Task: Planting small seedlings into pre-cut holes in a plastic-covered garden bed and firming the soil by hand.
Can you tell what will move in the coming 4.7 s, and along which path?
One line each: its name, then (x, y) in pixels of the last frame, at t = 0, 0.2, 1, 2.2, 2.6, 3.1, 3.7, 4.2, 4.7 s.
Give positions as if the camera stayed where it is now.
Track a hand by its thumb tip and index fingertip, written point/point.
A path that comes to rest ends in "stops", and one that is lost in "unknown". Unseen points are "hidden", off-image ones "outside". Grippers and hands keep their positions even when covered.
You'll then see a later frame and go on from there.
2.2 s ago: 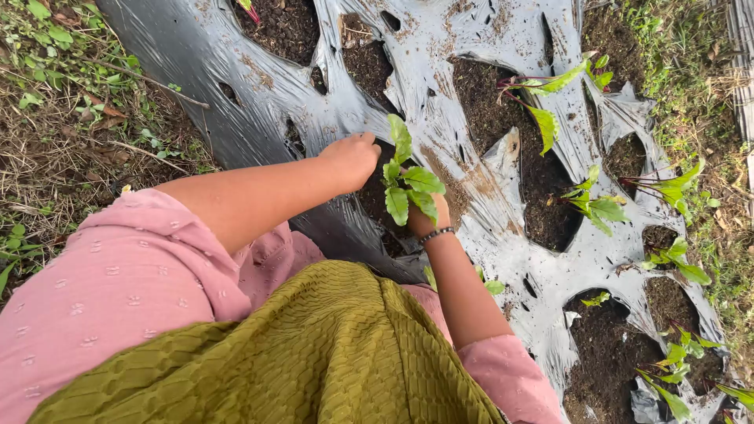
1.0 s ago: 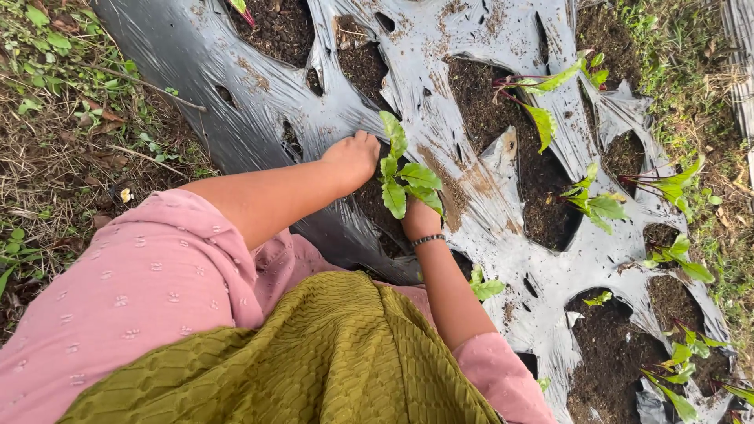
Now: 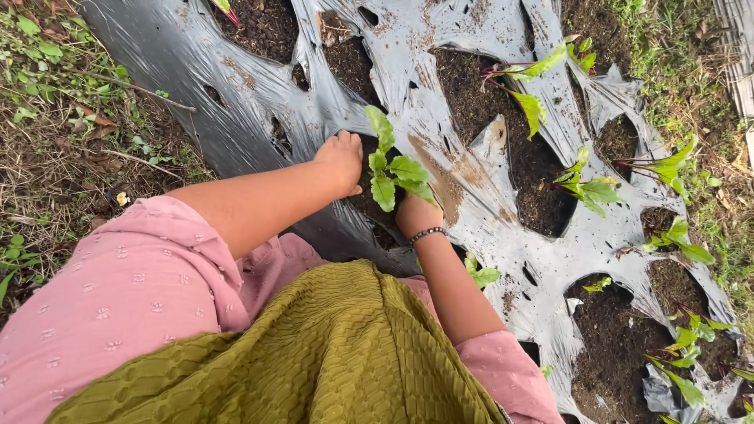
small beet seedling with pale green leaves and a red stem: (224, 7) (224, 7) (224, 7) (224, 7) (224, 7) (224, 7) (224, 7) (224, 7) (252, 13)
left hand: (359, 191)/(351, 149) (358, 196)/(352, 154) (361, 182)/(360, 172) (353, 162)/(371, 152) (346, 161)/(364, 152) (351, 154)/(367, 145) (356, 158)/(368, 157) (213, 66)/(216, 72) (215, 34)/(234, 27)
right hand: (384, 205)/(390, 180) (383, 212)/(391, 186) (385, 212)/(386, 206) (429, 229)/(430, 216) (431, 246)/(434, 233) (390, 205)/(395, 194) (394, 204)/(398, 191) (315, 152)/(305, 133) (256, 19)/outside

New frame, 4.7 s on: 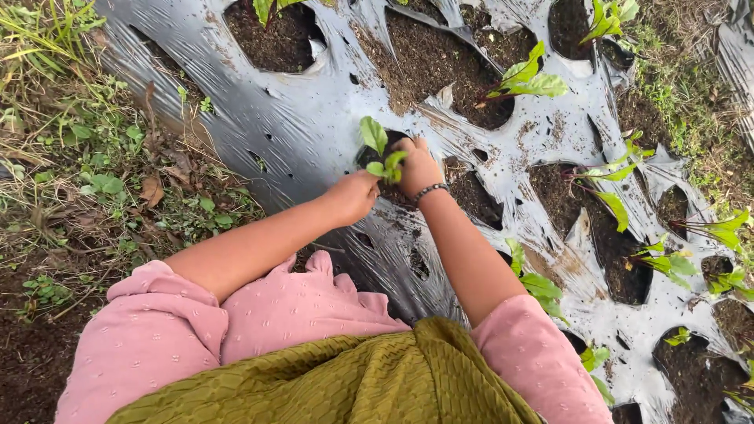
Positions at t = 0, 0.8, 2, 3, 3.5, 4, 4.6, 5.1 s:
small beet seedling with pale green leaves and a red stem: (382, 158) (385, 152) (405, 161) (401, 190) (402, 204) (392, 183) (401, 171) (395, 170)
left hand: (374, 191)/(382, 180) (374, 167)/(380, 158) (386, 168)/(390, 162) (367, 191)/(368, 189) (388, 189)/(397, 183) (380, 188)/(380, 151) (379, 180)/(384, 169) (383, 170)/(382, 158)
right hand: (396, 169)/(395, 150) (409, 200)/(409, 173) (398, 163)/(390, 143) (414, 157)/(405, 138) (396, 163)/(370, 161) (417, 193)/(408, 167) (417, 200)/(409, 187) (395, 164)/(397, 137)

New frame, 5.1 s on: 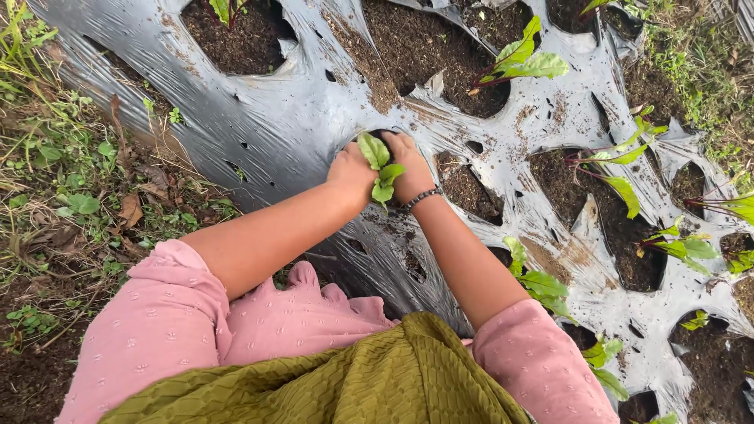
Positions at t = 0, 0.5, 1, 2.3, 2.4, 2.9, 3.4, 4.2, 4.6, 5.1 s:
left hand: (370, 169)/(368, 157) (374, 160)/(367, 147) (373, 184)/(382, 162) (428, 95)/(442, 94) (478, 120)/(488, 123) (528, 182)/(528, 174) (530, 162)/(542, 145) (538, 164)/(556, 145) (545, 164)/(563, 143) (539, 164)/(555, 150)
right hand: (383, 163)/(382, 134) (389, 158)/(389, 145) (404, 198)/(403, 183) (539, 190)/(530, 175) (550, 199)/(539, 187) (554, 211)/(559, 190) (576, 193)/(583, 180) (542, 181)/(544, 176) (553, 163)/(554, 166) (556, 210)/(563, 198)

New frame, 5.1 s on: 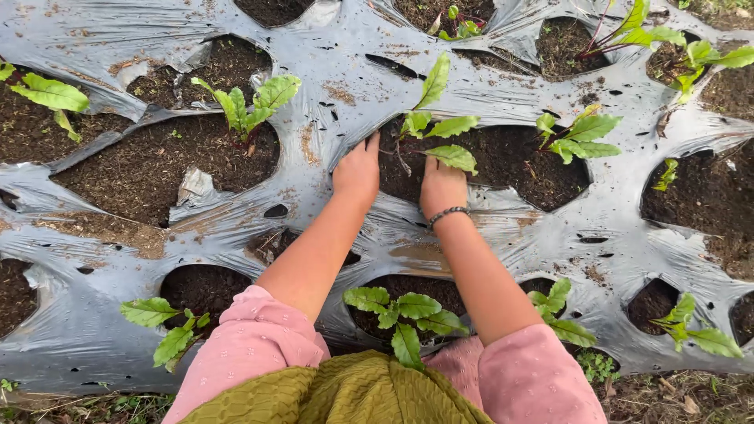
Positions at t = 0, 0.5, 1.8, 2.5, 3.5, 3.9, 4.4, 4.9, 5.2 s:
left hand: (369, 163)/(376, 136) (377, 181)/(369, 153) (379, 180)/(368, 136) (337, 155)/(338, 147) (185, 163)/(178, 136) (189, 170)/(179, 136) (199, 174)/(194, 147) (209, 144)/(203, 114) (214, 143)/(229, 124)
right hand: (432, 180)/(431, 163) (421, 156)/(421, 150) (427, 171)/(428, 155) (374, 173)/(365, 167) (271, 131)/(281, 121) (277, 117)/(283, 114) (282, 150)/(278, 137) (289, 175)/(278, 150) (284, 170)/(264, 146)

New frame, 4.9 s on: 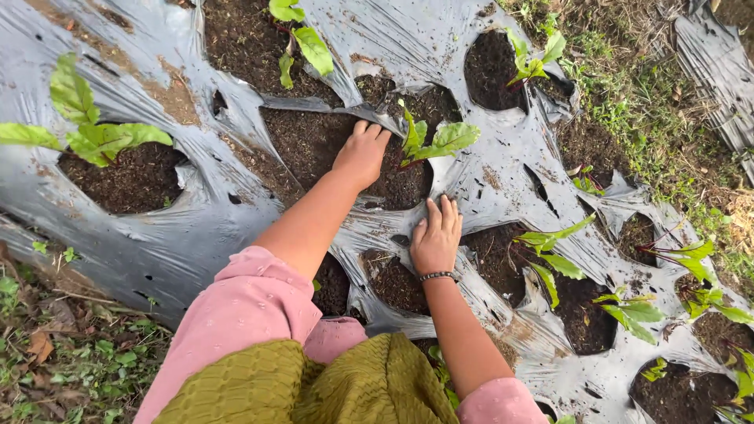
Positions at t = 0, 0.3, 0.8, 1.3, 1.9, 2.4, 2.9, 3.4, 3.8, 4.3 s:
left hand: (373, 159)/(385, 134) (380, 162)/(397, 154) (377, 151)/(391, 132) (374, 181)/(387, 161) (341, 166)/(348, 128) (345, 169)/(355, 129) (345, 168)/(354, 129) (345, 169)/(357, 131) (347, 166)/(358, 129) (341, 164)/(361, 135)
right hand: (423, 222)/(429, 200) (423, 218)/(424, 192) (413, 160)/(419, 130) (409, 198)/(410, 174) (418, 173)/(422, 156) (409, 155)/(402, 149) (422, 169)/(425, 154) (414, 175)/(421, 162) (374, 185)/(371, 166) (416, 204)/(415, 177)

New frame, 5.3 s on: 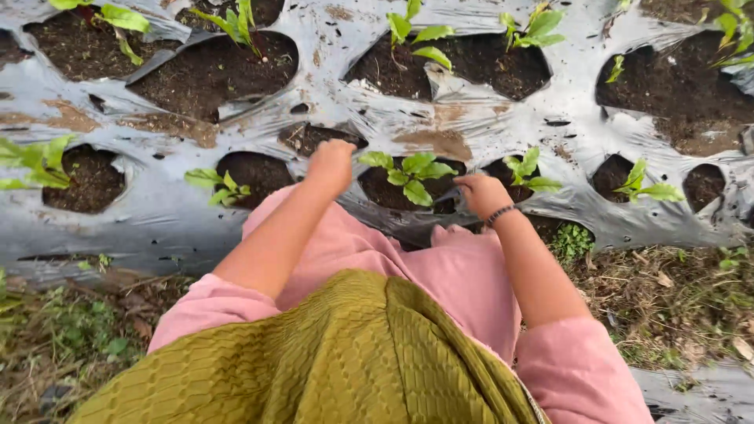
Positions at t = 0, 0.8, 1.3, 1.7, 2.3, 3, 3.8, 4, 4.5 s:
left hand: (343, 165)/(349, 152) (360, 210)/(365, 189) (366, 210)/(375, 189) (371, 195)/(376, 174) (375, 193)/(378, 172) (382, 190)/(384, 165) (381, 204)/(378, 174) (386, 207)/(388, 177) (191, 175)/(201, 179)
right hand: (462, 186)/(455, 182) (433, 182)/(427, 174) (450, 173)/(447, 166) (447, 173)/(446, 169) (455, 205)/(448, 204) (393, 148)/(385, 142) (432, 200)/(430, 184) (418, 212)/(417, 192) (297, 200)/(291, 204)

